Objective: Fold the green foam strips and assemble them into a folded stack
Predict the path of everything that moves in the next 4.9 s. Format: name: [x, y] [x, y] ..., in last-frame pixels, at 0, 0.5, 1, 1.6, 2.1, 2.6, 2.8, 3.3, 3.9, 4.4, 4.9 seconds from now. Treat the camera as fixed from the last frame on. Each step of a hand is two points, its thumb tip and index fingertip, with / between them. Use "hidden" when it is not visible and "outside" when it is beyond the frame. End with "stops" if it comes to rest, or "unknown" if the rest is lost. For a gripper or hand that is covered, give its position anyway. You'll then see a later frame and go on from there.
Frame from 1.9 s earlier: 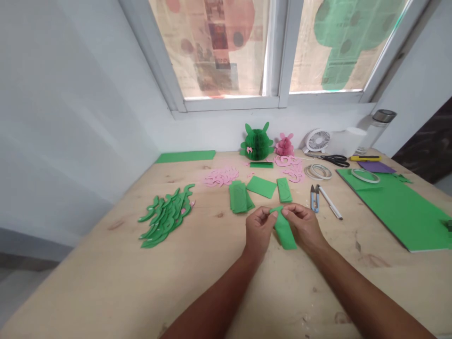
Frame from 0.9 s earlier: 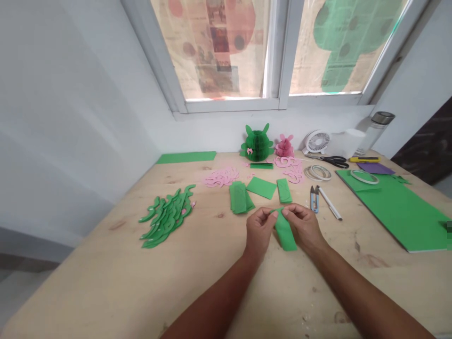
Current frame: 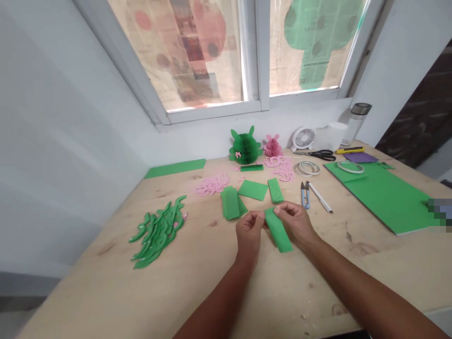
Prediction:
folded green strip: [278, 232] [278, 229] [277, 230] [278, 230] [278, 232] [282, 240] [284, 239] [286, 234] [287, 230] [276, 221] [274, 226]
left hand: [264, 214]/[266, 221] [269, 217]/[269, 224] [269, 218]/[268, 225] [272, 218]/[272, 225] [273, 219]/[272, 230] [278, 223]/[278, 235] [280, 225]/[279, 238] [282, 230]/[282, 243] [288, 231]/[285, 231] [277, 221]/[270, 227] [268, 215]/[266, 219]
right hand: [274, 210]/[275, 214] [275, 209]/[275, 213] [275, 210]/[276, 213] [277, 208]/[278, 213] [276, 209]/[275, 210] [273, 214]/[276, 218] [274, 214]/[277, 217] [279, 208]/[282, 214] [281, 204]/[285, 211] [276, 209]/[282, 220] [271, 215]/[275, 223]

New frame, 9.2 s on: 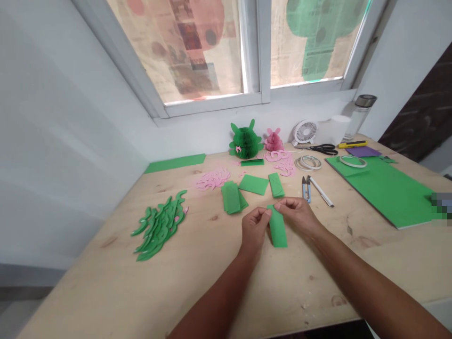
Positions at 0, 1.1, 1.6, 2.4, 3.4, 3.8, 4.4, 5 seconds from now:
folded green strip: [278, 227] [289, 225] [304, 205] [289, 226] [233, 194] [235, 197] stops
green rectangular sheet: hidden hidden hidden hidden hidden hidden [261, 184] [272, 201]
left hand: [272, 211]/[271, 220] [284, 221]/[283, 231] [291, 234]/[292, 242] [286, 223]/[279, 235] [254, 204]/[254, 199] [260, 195]/[261, 198] [267, 191]/[265, 194] [269, 200]/[267, 204]
right hand: [275, 206]/[277, 212] [279, 203]/[280, 206] [301, 184]/[301, 189] [289, 192]/[289, 196] [280, 201]/[276, 202] [281, 202]/[276, 203] [284, 196]/[279, 200] [289, 194]/[284, 195]

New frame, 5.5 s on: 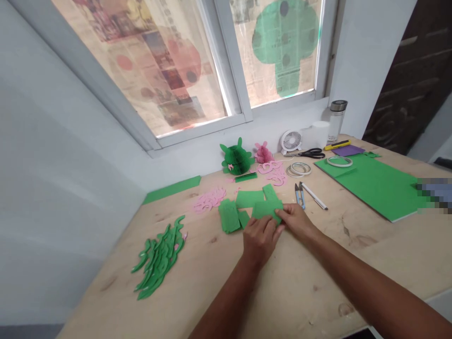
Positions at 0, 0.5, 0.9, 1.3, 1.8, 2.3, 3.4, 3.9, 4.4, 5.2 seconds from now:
folded green strip: [230, 216] [230, 216] [248, 231] [238, 215] stops
green rectangular sheet: [267, 211] [273, 201] [272, 202] [260, 209] [259, 223] [260, 229] [269, 240] [267, 229] stops
left hand: [281, 227]/[278, 226] [249, 212]/[248, 205] [253, 236]/[255, 220] [243, 213]/[246, 208] [251, 221]/[250, 223] [249, 227]/[254, 220] [256, 227]/[252, 209] [260, 224]/[262, 227] [259, 222]/[262, 234] [257, 220]/[261, 235]
right hand: [273, 210]/[279, 221] [281, 200]/[286, 212] [281, 200]/[285, 211] [275, 206]/[282, 219] [266, 221]/[270, 230] [276, 203]/[267, 221] unknown

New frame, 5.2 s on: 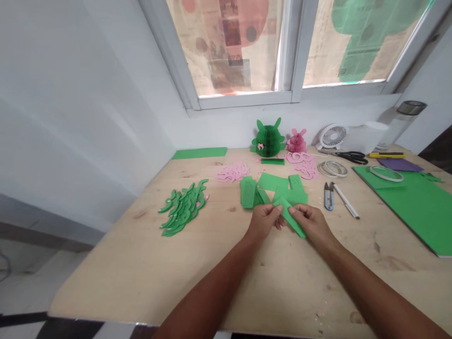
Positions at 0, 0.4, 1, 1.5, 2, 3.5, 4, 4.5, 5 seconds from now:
green rectangular sheet: [290, 217] [290, 217] [290, 218] [293, 222] [297, 228] [297, 228] [299, 230] stops
left hand: [285, 205]/[283, 221] [284, 205]/[283, 220] [284, 205]/[282, 220] [287, 209]/[286, 226] [290, 214]/[287, 231] [288, 211]/[287, 225] [291, 213]/[289, 227] stops
right hand: [289, 209]/[293, 221] [289, 210]/[293, 221] [288, 210]/[292, 220] [290, 209]/[290, 209] [292, 210]/[294, 212] [292, 210]/[295, 210] [295, 207]/[297, 212] stops

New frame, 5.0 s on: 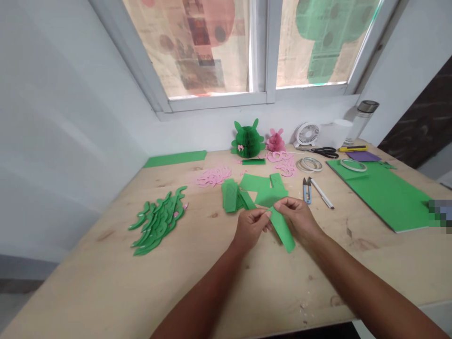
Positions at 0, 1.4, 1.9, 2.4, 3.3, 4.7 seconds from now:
green rectangular sheet: [282, 229] [280, 228] [277, 226] [276, 220] stops
left hand: [273, 213]/[271, 228] [270, 213]/[269, 228] [268, 211]/[267, 226] [266, 208]/[266, 221] stops
right hand: [275, 205]/[277, 211] [276, 204]/[277, 208] [283, 198]/[284, 202] [270, 212]/[276, 214] stops

